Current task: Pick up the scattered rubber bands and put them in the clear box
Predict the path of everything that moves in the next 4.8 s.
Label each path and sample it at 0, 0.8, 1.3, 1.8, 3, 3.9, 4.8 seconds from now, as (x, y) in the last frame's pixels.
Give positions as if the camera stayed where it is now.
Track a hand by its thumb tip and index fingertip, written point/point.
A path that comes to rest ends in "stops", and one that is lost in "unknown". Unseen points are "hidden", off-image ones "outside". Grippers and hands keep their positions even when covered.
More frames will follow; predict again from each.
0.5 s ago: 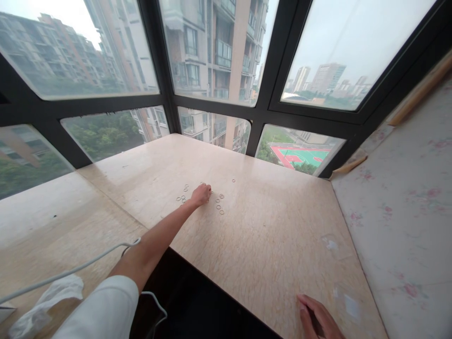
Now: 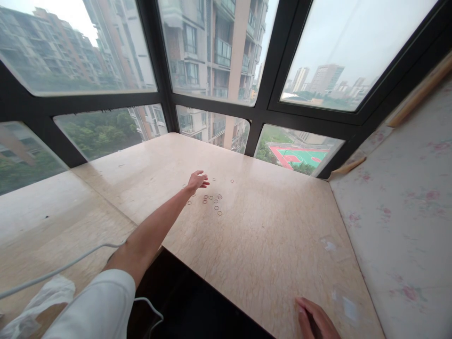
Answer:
left hand: (207, 177)/(205, 173) (218, 202)/(220, 195) (220, 189)/(220, 191) (194, 190)/(195, 184) (200, 206)/(199, 207) (175, 203)/(177, 202) (200, 189)/(199, 192)

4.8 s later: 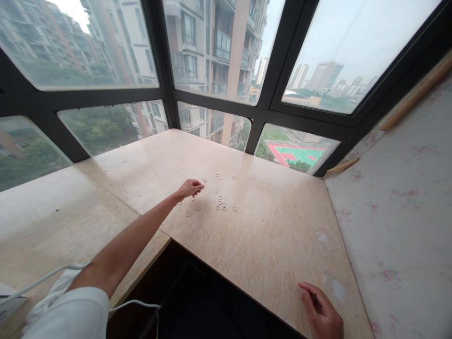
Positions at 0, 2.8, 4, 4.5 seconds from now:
left hand: (205, 185)/(203, 188) (244, 218)/(247, 213) (259, 240)/(263, 240) (262, 240)/(262, 240)

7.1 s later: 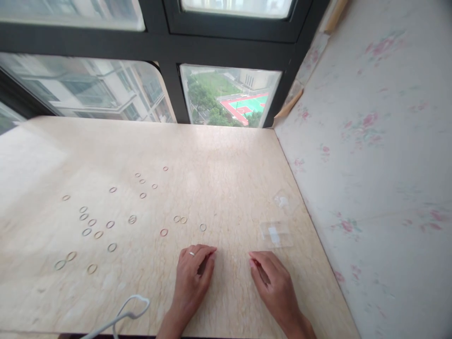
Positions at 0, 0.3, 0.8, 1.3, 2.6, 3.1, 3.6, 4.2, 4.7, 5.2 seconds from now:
yellow rubber band: (184, 220) (184, 220) (184, 220) (184, 220) (262, 235) (282, 231) hidden hidden hidden hidden
yellow rubber band: (98, 234) (98, 234) (98, 234) (98, 234) (98, 234) (98, 234) (98, 234) (98, 234) (94, 238) (89, 242)
left hand: (212, 255)/(216, 253) (210, 256)/(216, 255) (209, 256)/(216, 255) (206, 255)/(213, 256) (208, 255)/(214, 252) (211, 255)/(214, 251) (209, 257)/(215, 253) (116, 251)/(128, 243) (93, 241)/(96, 247) (88, 243)/(91, 247)
right hand: (257, 263)/(250, 257) (257, 260)/(251, 253) (254, 267)/(245, 261) (204, 234)/(200, 229) (255, 238)/(257, 239) (277, 231)/(276, 233) (279, 258)/(276, 252) (257, 277)/(259, 265) stops

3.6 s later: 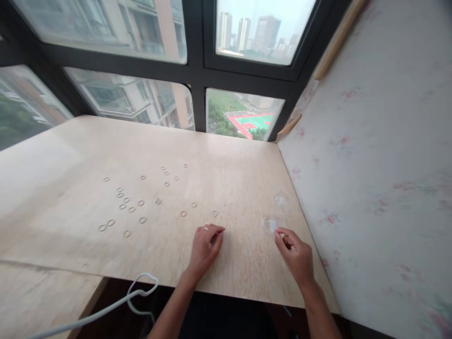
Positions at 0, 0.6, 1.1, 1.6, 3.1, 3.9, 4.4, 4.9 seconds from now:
yellow rubber band: (132, 209) (132, 209) (130, 211) (128, 213) (253, 217) hidden hidden hidden
yellow rubber band: (127, 234) (127, 234) (127, 234) (127, 234) (127, 234) (127, 234) (126, 236) (146, 226)
left hand: (220, 234)/(225, 232) (154, 217)/(161, 214) (131, 212)/(131, 218) (129, 212)/(129, 216) (248, 222)/(252, 220) (208, 233)/(213, 231) (210, 242)/(212, 233) unknown
right hand: (276, 237)/(274, 235) (258, 253)/(259, 247) (261, 251)/(261, 247) (260, 250)/(259, 246) (261, 247)/(256, 247) (193, 242)/(192, 232) (128, 242)/(129, 237) (145, 235)/(141, 235)

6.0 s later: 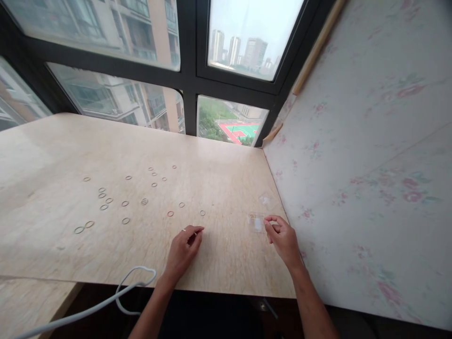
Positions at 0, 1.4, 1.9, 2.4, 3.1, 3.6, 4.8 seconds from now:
yellow rubber band: (89, 224) (89, 224) (87, 229) (113, 225) (243, 211) (254, 214) hidden
left hand: (200, 233)/(203, 231) (77, 235)/(84, 229) (82, 231)/(85, 236) (105, 227)/(104, 230) (240, 211)/(239, 212) (251, 214)/(251, 215) (196, 220)/(196, 223)

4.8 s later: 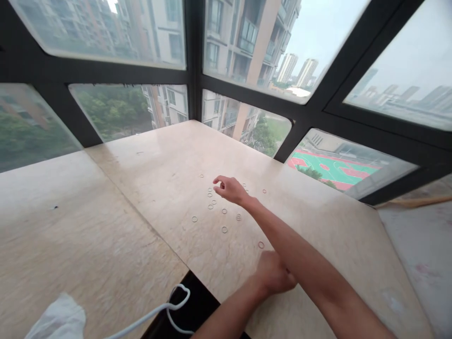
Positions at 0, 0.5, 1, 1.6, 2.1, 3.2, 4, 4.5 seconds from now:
yellow rubber band: (202, 175) (202, 175) (210, 179) (244, 187) (364, 246) hidden hidden hidden
right hand: (217, 188)/(214, 186) (205, 178)/(203, 177) (212, 180)/(212, 181) (246, 190)/(246, 191) (373, 250)/(360, 246) unknown

